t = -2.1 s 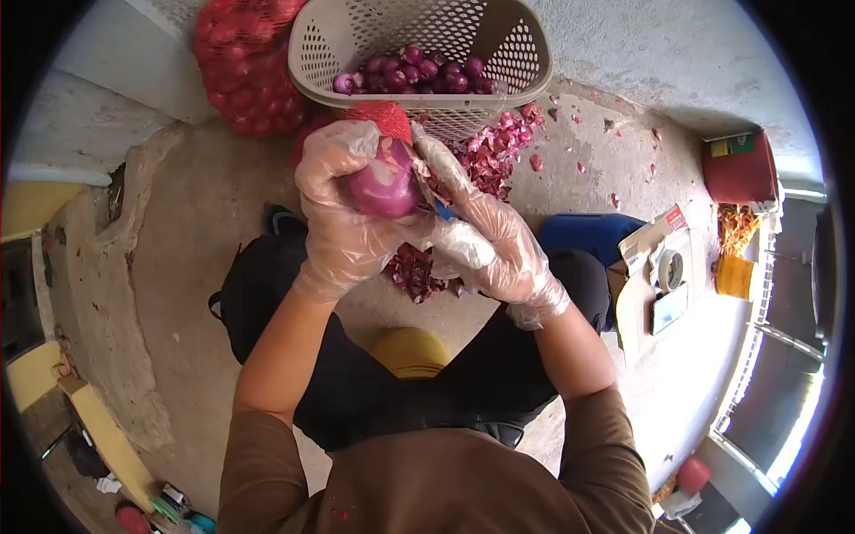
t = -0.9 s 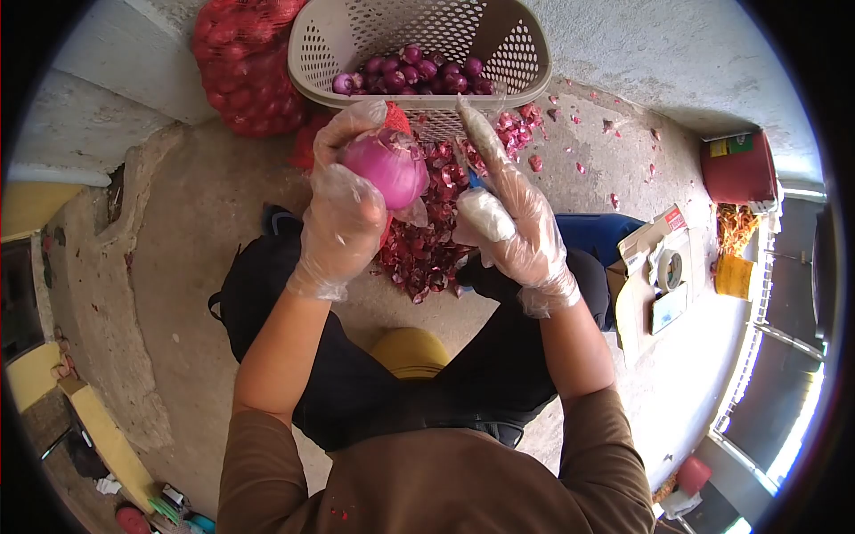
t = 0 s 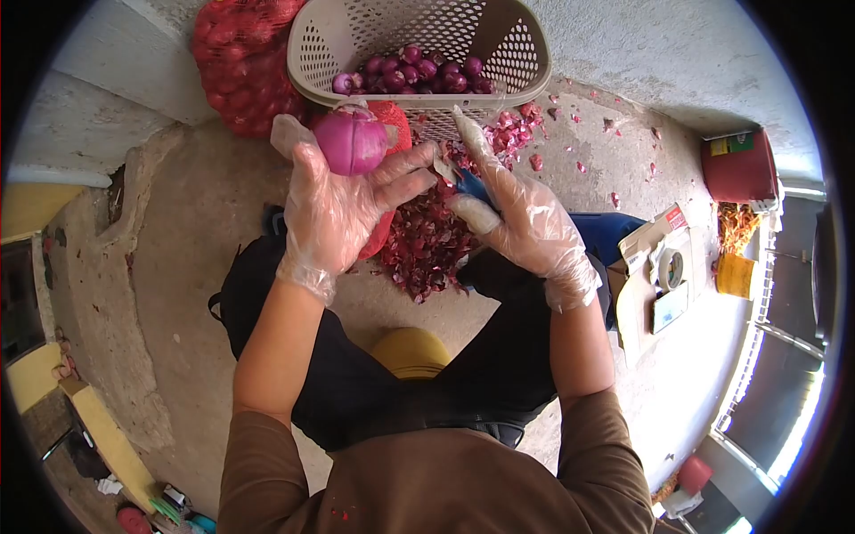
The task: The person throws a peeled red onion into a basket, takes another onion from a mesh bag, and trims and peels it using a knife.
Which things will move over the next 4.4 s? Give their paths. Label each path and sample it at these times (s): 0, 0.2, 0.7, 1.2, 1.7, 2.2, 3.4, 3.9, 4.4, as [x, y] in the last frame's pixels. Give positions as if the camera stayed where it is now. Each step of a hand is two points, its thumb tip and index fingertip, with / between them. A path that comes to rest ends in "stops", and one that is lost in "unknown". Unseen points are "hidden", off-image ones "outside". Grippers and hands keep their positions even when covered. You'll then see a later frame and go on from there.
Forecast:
peeled purple onion: [351, 140] [357, 143] [395, 159] [390, 154] [359, 120] [367, 50] hidden hidden hidden
blue-handled knife: [462, 180] [464, 177] [449, 191] [450, 195] [444, 211] [441, 208] [435, 189] [359, 194] [340, 239]
loose red mesh bag: [379, 200] [379, 200] [379, 200] [379, 200] [379, 200] [379, 200] [363, 186] [317, 217] [314, 267]
left hand: [282, 146]/[373, 112] [293, 146]/[377, 111] [376, 163]/[386, 117] [381, 146]/[376, 117] [353, 99]/[356, 98] [325, 93]/[304, 88] [405, 249]/[392, 238] [375, 201]/[355, 176] [357, 224]/[335, 206]
right hand: [458, 204]/[474, 114] [460, 199]/[479, 114] [453, 215]/[461, 134] [456, 218]/[460, 142] [451, 234]/[442, 169] [449, 233]/[439, 174] [414, 207]/[463, 159] [363, 232]/[355, 172] [339, 311]/[322, 205]

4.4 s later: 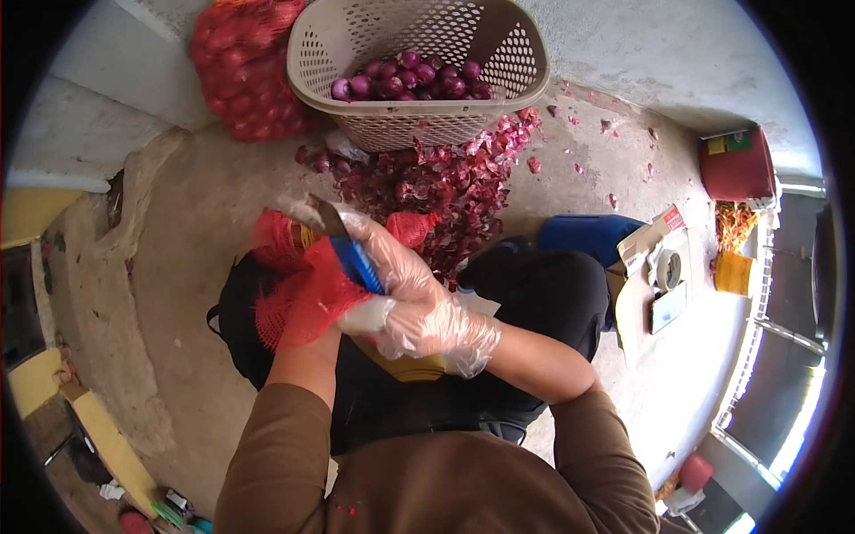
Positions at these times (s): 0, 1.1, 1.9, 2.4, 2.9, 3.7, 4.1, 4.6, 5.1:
red onion with papery skin: hidden hidden hidden [361, 169] [394, 169] [390, 157] [381, 159] [396, 159] [401, 168]
blue-handled knife: [345, 248] [320, 305] [371, 168] [416, 162] [443, 152] [426, 157] [416, 164] [433, 151] [436, 147]
loose red mesh bag: [318, 274] [367, 285] [338, 197] [335, 190] [291, 151] stops
left hand: [358, 229]/[336, 211] [374, 301]/[361, 278] [341, 186]/[328, 165] [373, 200]/[364, 142] [390, 193]/[395, 136] [392, 176]/[379, 117] [391, 162]/[383, 125] [372, 149]/[399, 122] [388, 163]/[410, 131]
right hand: [345, 320]/[327, 215] [327, 380]/[277, 274] [359, 200]/[355, 139] [403, 177]/[417, 150] [452, 161]/[437, 132] [433, 166]/[407, 131] [418, 172]/[405, 138] [431, 167]/[422, 133] [439, 162]/[441, 132]

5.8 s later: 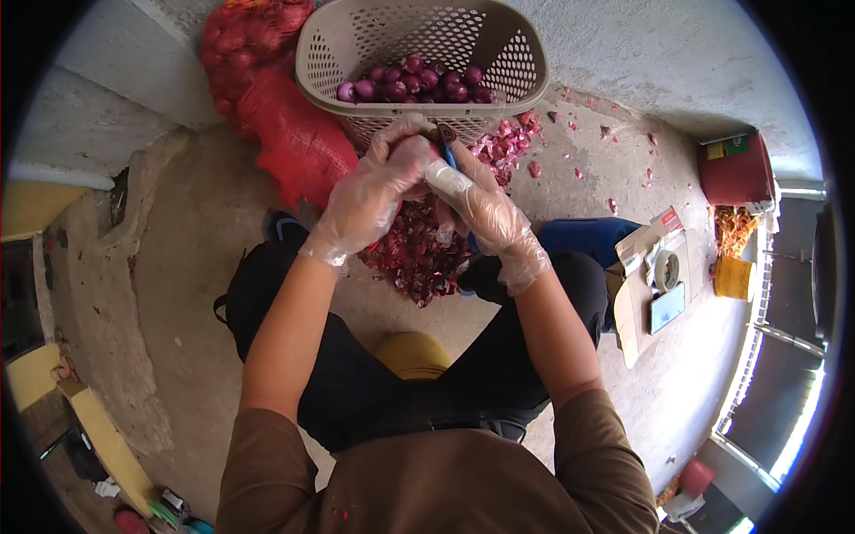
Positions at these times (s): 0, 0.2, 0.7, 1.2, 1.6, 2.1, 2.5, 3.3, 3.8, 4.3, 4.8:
red onion with papery skin: [412, 162] [401, 155] [400, 154] [400, 156] [396, 157] [392, 160] [390, 158] [392, 155] [388, 166] [388, 167] [391, 173]
blue-handled knife: [448, 152] [439, 147] [432, 153] [430, 157] [423, 158] [422, 162] [424, 162] [426, 161] [416, 166] [418, 166] [428, 165]
left hand: [413, 147]/[422, 125] [408, 155]/[407, 125] [391, 141]/[402, 118] [389, 144]/[395, 116] [383, 145]/[393, 111] [372, 132]/[405, 112] [360, 125]/[392, 107] [392, 150]/[395, 122] [370, 123]/[402, 122] [376, 129]/[398, 128] [373, 131]/[397, 141]
right hand: [439, 163]/[429, 145] [436, 162]/[427, 139] [433, 166]/[440, 132] [429, 173]/[432, 141] [421, 180]/[421, 145] [416, 179]/[420, 129] [420, 181]/[417, 131] [421, 180]/[419, 145] [412, 179]/[419, 128] [415, 180]/[414, 133] [425, 173]/[411, 141]

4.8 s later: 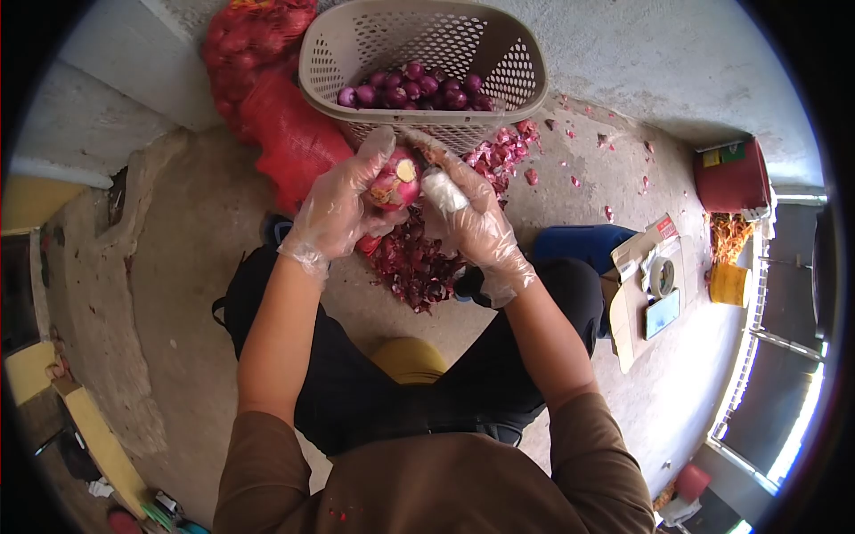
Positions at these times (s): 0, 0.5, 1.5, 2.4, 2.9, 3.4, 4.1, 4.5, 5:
red onion with papery skin: [393, 179] [382, 160] [387, 148] [379, 160] [376, 150] [382, 155] [390, 157] [390, 156] [386, 151]
blue-handled knife: [429, 171] [438, 162] [433, 181] [431, 192] [438, 179] [424, 174] [423, 177] [427, 166] [422, 175]
left hand: [376, 137]/[399, 147] [387, 170]/[391, 124] [357, 130]/[385, 107] [353, 127]/[393, 136] [345, 124]/[382, 108] [364, 133]/[392, 109] [372, 129]/[392, 106] [374, 136]/[393, 108] [375, 139]/[385, 104]
right hand: [427, 179]/[413, 148] [444, 170]/[449, 144] [433, 188]/[424, 144] [431, 207]/[419, 142] [440, 198]/[431, 132] [423, 198]/[420, 134] [423, 195]/[421, 127] [427, 190]/[422, 135] [423, 198]/[429, 125]

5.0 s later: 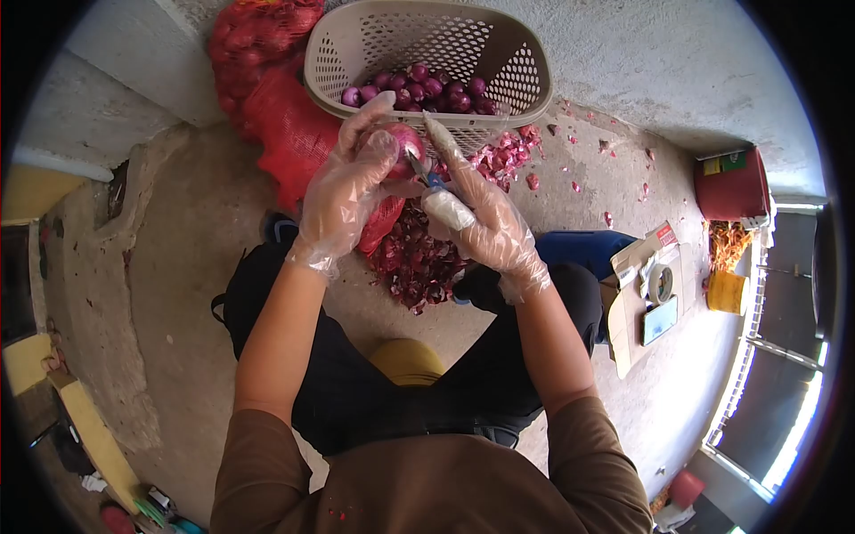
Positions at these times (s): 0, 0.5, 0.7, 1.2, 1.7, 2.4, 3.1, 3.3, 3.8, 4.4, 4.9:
blue-handled knife: [427, 178] [424, 177] [428, 164] [428, 177] [425, 166] [431, 173] [447, 166] [431, 176] [434, 176] [430, 177] [434, 166]
right hand: [429, 200]/[436, 128] [419, 198]/[426, 129] [423, 193]/[429, 130] [421, 198]/[433, 124] [425, 192]/[427, 130] [428, 193]/[432, 133] [440, 182]/[455, 114] [427, 195]/[435, 127] [429, 197]/[428, 142] [425, 200]/[429, 131] [436, 188]/[429, 133]

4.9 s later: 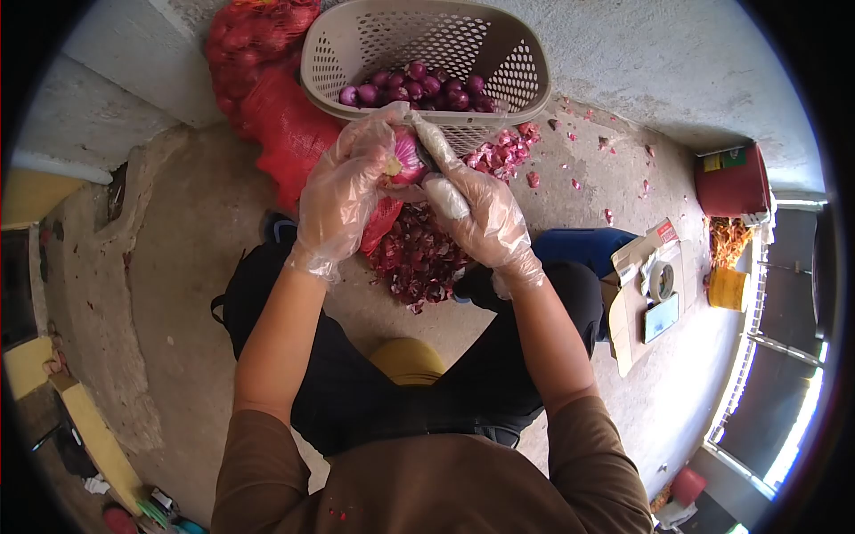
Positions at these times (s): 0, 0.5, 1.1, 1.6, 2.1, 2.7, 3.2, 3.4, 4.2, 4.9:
red onion with papery skin: [399, 158] [393, 148] [393, 153] [385, 155] [385, 154] [389, 152] [393, 158] [388, 163] [388, 174] [389, 163]
blue-handled knife: [432, 164] [443, 163] [429, 157] [431, 173] [436, 176] [435, 174] [433, 184] [432, 189] [441, 168] [429, 178]
left hand: [379, 145]/[399, 115] [368, 135]/[385, 104] [373, 143]/[382, 115] [373, 162]/[375, 121] [357, 158]/[372, 107] [382, 153]/[396, 105] [373, 137]/[400, 110] [363, 131]/[401, 108] [364, 136]/[405, 127] [360, 135]/[395, 117]
right hand: [434, 187]/[426, 131] [435, 183]/[445, 114] [431, 184]/[432, 128] [426, 191]/[440, 117] [428, 198]/[434, 123] [431, 195]/[429, 128] [430, 205]/[435, 123] [429, 215]/[422, 137] [436, 192]/[426, 132] [427, 201]/[423, 142]

